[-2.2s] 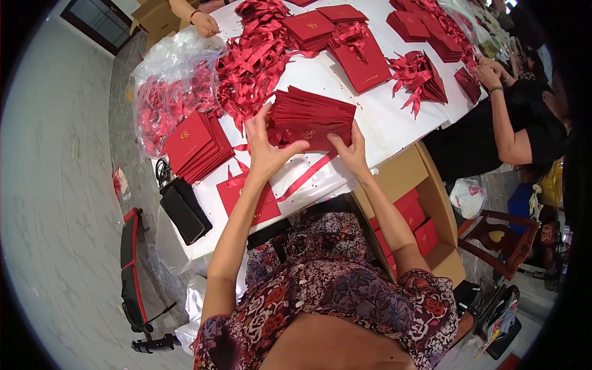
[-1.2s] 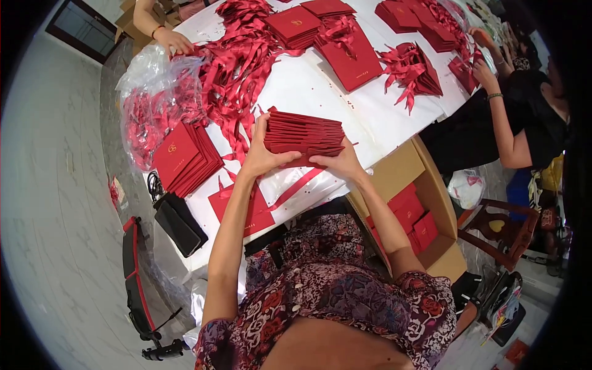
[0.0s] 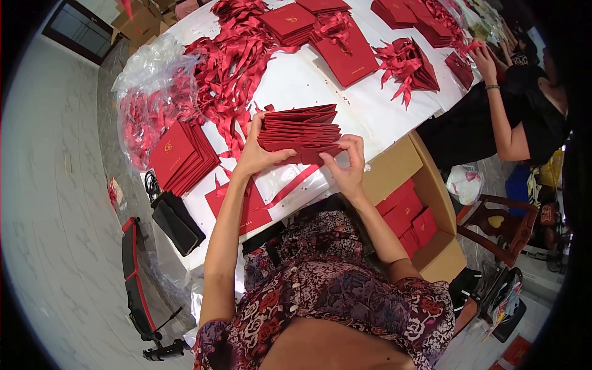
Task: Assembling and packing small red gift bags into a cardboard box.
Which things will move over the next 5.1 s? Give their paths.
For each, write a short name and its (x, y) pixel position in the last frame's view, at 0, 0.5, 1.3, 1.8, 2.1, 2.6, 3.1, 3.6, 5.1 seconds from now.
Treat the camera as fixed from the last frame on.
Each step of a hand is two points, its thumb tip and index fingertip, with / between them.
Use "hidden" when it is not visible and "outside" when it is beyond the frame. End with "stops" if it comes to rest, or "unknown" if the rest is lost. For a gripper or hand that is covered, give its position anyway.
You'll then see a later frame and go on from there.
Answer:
thick stack of red gift bags: (300, 134) (300, 134) (304, 130) (298, 88) (298, 93) (293, 85) (312, 75) (304, 71) (297, 72)
small stack of red gift bags: (348, 55) (348, 55) (348, 55) (348, 55) (348, 55) (348, 55) (348, 55) (350, 64) (352, 43)
left hand: (293, 154)/(272, 116) (294, 153)/(273, 114) (302, 158)/(270, 103) (288, 103)/(251, 74) (280, 91)/(281, 96) (281, 82)/(276, 81) (294, 74)/(277, 79) (297, 69)/(262, 80) (343, 93)/(345, 66)
right hand: (323, 154)/(335, 144) (324, 152)/(341, 130) (310, 153)/(322, 120) (315, 105)/(325, 88) (313, 112)/(308, 102) (323, 143)/(330, 128) (337, 143)/(341, 130) (353, 97)/(378, 82) (376, 67)/(382, 48)

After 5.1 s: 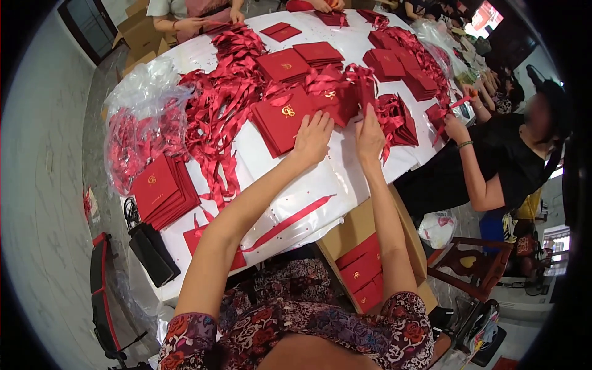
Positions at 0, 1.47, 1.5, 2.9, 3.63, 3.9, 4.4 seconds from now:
small stack of red gift bags: (342, 100) (331, 95) (332, 93) (332, 121) stops
red gift bag with gold logo: (215, 250) (215, 250) (215, 250) (235, 253) (229, 256) (232, 261) (236, 258)
left hand: (325, 146)/(331, 119) (251, 233)/(250, 216) (246, 236)/(244, 219) (227, 239)/(210, 227) (223, 233)/(210, 223) (221, 225)/(220, 225) (222, 225)/(222, 225)
right hand: (360, 122)/(369, 104) (324, 96)/(333, 84) (326, 95)/(335, 83) (248, 226)/(244, 218) (247, 229)/(248, 223) (244, 231)/(246, 225) (227, 216)/(231, 210)

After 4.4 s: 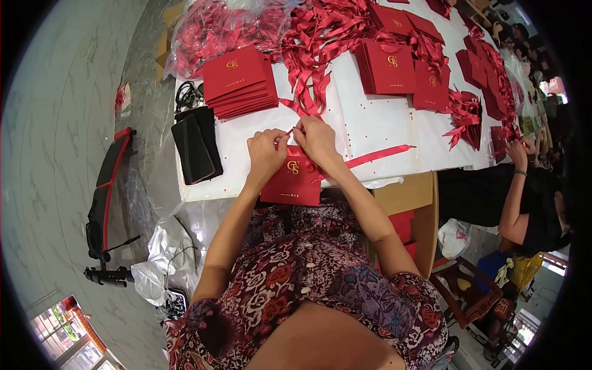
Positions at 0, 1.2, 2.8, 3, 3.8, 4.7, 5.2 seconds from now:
red gift bag with gold logo: (291, 176) (294, 157) (300, 172) (304, 172) (303, 175) (300, 164) (292, 166)
red satin ribbon: (372, 156) (372, 156) (373, 162) (374, 162) (356, 176) (333, 145) (317, 151)
left hand: (286, 138)/(285, 138) (295, 168)/(291, 158) (304, 157)/(300, 141) (305, 153)/(306, 143) (311, 157)/(317, 152) (308, 140)/(302, 133) (303, 170)/(305, 170)
right hand: (295, 130)/(301, 127) (342, 103)/(336, 103) (315, 150)/(318, 146) (315, 151)/(319, 149) (324, 148)/(327, 154) (332, 154)/(339, 156) (327, 133)/(333, 139)

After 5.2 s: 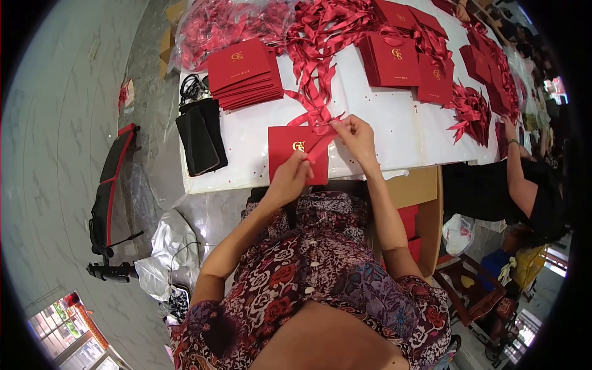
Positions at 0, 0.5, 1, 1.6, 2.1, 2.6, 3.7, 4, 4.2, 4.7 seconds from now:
red gift bag with gold logo: (298, 155) (298, 155) (297, 160) (300, 167) (304, 167) (304, 167) (303, 171) (304, 162) (310, 154) (311, 146)
red satin ribbon: (323, 142) (319, 135) (326, 132) (327, 137) (298, 138) (302, 145) (307, 147) (313, 151) (321, 144) (315, 117)
left hand: (308, 162)/(310, 162) (289, 144)/(291, 138) (284, 144)/(281, 129) (284, 143)/(284, 138) (296, 149)/(290, 142) (295, 147)/(293, 143) (300, 127)/(302, 130) (296, 129)/(293, 120) (304, 153)/(297, 129) (304, 149)/(293, 125)
right hand: (332, 125)/(338, 131) (294, 152)/(294, 144) (295, 141)/(300, 139) (295, 150)/(302, 150) (304, 140)/(306, 137) (295, 135)/(294, 137) (305, 128)/(307, 128) (316, 117)/(315, 119) (326, 106)/(324, 108) (348, 95)/(343, 92)

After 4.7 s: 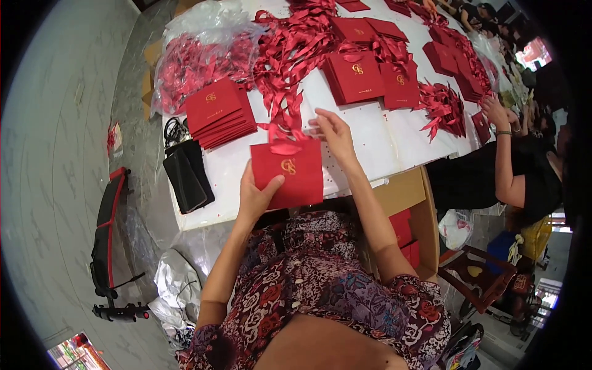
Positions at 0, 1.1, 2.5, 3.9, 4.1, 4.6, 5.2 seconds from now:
red gift bag with gold logo: (287, 173) (362, 72) (354, 70) stops
red satin ribbon: (286, 145) (359, 51) (348, 49) stops
red gift bag with gold logo: (213, 103) (213, 103) (219, 112) (207, 169) (242, 174) (247, 156) (252, 158)
red satin ribbon: (273, 129) (273, 129) (289, 148) (312, 177) (312, 177) (314, 175) (359, 168)
left hand: (282, 176)/(270, 155) (285, 168)/(282, 158) (231, 139)/(236, 119) (209, 194)/(198, 187) (245, 200)/(249, 191) (234, 176)/(222, 165) (235, 177)/(222, 162)
right hand: (318, 119)/(313, 116) (341, 89)/(351, 70) (311, 159)/(312, 155) (257, 90)/(254, 96) (286, 105)/(284, 108) (310, 146)/(314, 142) (419, 118)/(412, 122)

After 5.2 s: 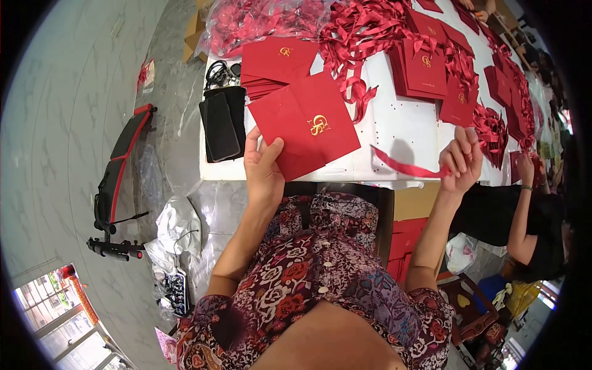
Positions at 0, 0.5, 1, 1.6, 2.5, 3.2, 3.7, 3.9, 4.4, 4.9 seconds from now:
red gift bag with gold logo: (304, 125) (307, 140) (313, 150) (319, 156) (337, 152) (264, 135) (279, 132) (304, 153) (250, 138) (158, 142)
red satin ribbon: (416, 171) (369, 183) (342, 133) (358, 173) (366, 126) (360, 170) (362, 173) (362, 169) (355, 176) (351, 180)
left hand: (280, 140)/(268, 120) (305, 165)/(316, 157) (319, 142)/(308, 118) (317, 127)/(316, 125) (339, 112)/(340, 119) (302, 111)/(304, 97) (296, 74)/(296, 89) (326, 108)/(311, 118) (271, 124)/(270, 98) (119, 143)/(130, 139)
right hand: (477, 141)/(470, 142) (351, 133)/(348, 128) (338, 132)/(340, 130) (342, 132)/(343, 130) (364, 127)/(367, 121) (376, 129)/(376, 125) (381, 119)/(381, 116) (361, 120)/(361, 116) (357, 132)/(356, 130) (351, 137)/(351, 136)

